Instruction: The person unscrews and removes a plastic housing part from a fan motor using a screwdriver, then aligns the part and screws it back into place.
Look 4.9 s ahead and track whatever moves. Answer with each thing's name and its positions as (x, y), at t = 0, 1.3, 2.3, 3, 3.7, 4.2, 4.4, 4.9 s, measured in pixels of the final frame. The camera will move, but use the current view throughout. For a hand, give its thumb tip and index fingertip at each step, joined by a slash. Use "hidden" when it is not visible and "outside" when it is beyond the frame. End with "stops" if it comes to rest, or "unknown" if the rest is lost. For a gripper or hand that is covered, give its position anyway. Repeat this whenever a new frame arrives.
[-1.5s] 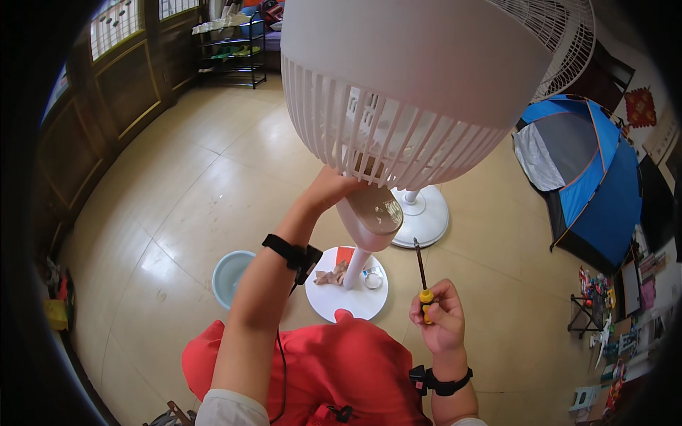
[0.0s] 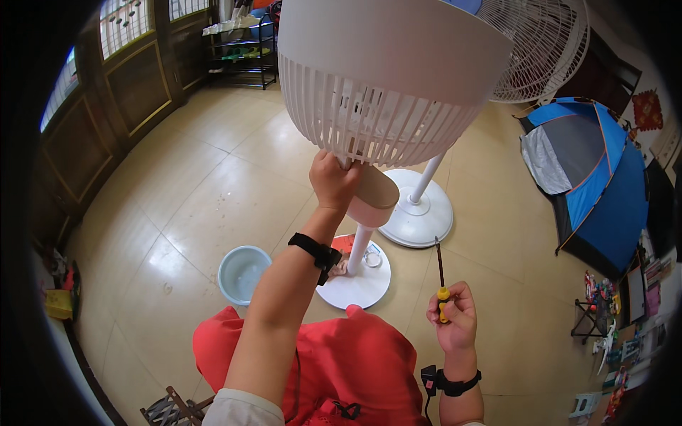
yellow and green screwdriver: (442, 285) (406, 255) (318, 208) (301, 186) (308, 168) (307, 165) (307, 163) (312, 159)
white pedestal fan with slotted plastic housing: (386, 75) (344, 72) (347, 98) (343, 98) (345, 99) (345, 96) (346, 96) (346, 88)
small metal screw: (437, 239) (390, 203) (293, 120) (292, 90) (317, 74) (323, 69) (324, 69) hidden
left hand: (360, 160)/(351, 156) (330, 172)/(311, 167) (277, 27)/outside (298, 35)/outside (353, 28)/outside (350, 40)/outside (349, 41)/outside (348, 37)/outside
right hand: (452, 301)/(449, 295) (420, 273)/(413, 263) (336, 242)/(333, 227) (318, 226)/(311, 211) (324, 207)/(310, 194) (320, 200)/(307, 188) (319, 200)/(306, 187) (317, 193)/(314, 178)

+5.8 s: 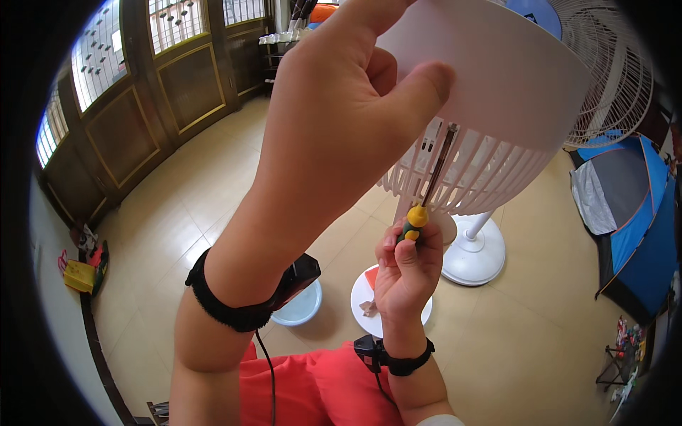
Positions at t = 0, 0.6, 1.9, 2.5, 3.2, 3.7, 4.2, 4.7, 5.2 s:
left hand: (455, 84)/outside (458, 90)/outside (452, 81)/outside (449, 81)/outside (444, 77)/outside (450, 71)/outside (440, 80)/outside (451, 73)/outside (451, 75)/outside
right hand: (407, 242)/(417, 221) (412, 242)/(418, 217) (438, 222)/(392, 240) (423, 242)/(426, 221) (430, 230)/(410, 209) (425, 231)/(399, 225) (427, 234)/(388, 236) (433, 231)/(406, 220) (426, 224)/(393, 219)

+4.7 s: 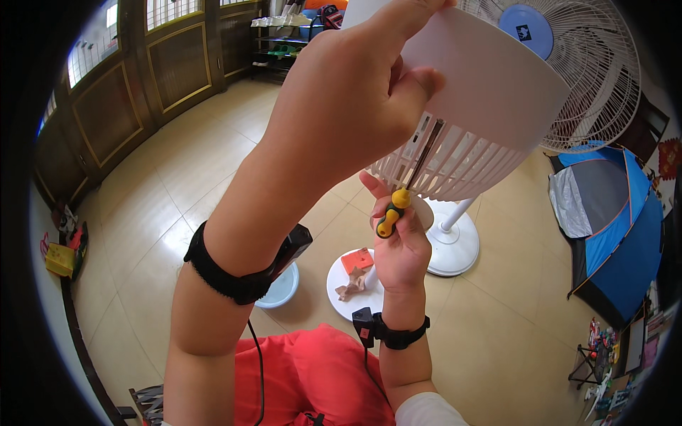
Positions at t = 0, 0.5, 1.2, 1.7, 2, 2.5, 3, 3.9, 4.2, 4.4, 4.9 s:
white pedestal fan with slotted plastic housing: (456, 104) (453, 107) (454, 106) (457, 106) (458, 105) (461, 107) (458, 103) (479, 110) (481, 104) (483, 101) (487, 93)
left hand: (441, 75)/outside (441, 76)/outside (441, 70)/outside (444, 78)/outside (442, 78)/outside (441, 80)/outside (441, 79)/outside (521, 47)/outside (516, 26)/(484, 16) (508, 20)/(482, 15) (501, 21)/(481, 21)
right hand: (412, 213)/(387, 202) (406, 206)/(375, 201) (404, 206)/(374, 198) (382, 222)/(401, 204) (420, 223)/(399, 209) (413, 228)/(402, 203) (408, 230)/(403, 210) (382, 211)/(407, 217) (391, 224)/(401, 214) (421, 210)/(392, 198) (390, 218)/(395, 205)

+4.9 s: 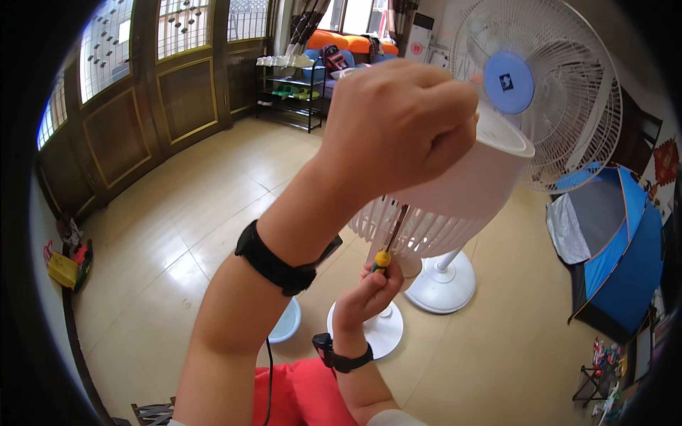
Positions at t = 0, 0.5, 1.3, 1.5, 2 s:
white pedestal fan with slotted plastic housing: (441, 186) (426, 168) (413, 166) (417, 168) (412, 169)
right hand: (375, 272)/(382, 259) (408, 266)/(388, 260) (388, 269)/(392, 262) (402, 269)/(376, 262) (377, 270)/(383, 256)

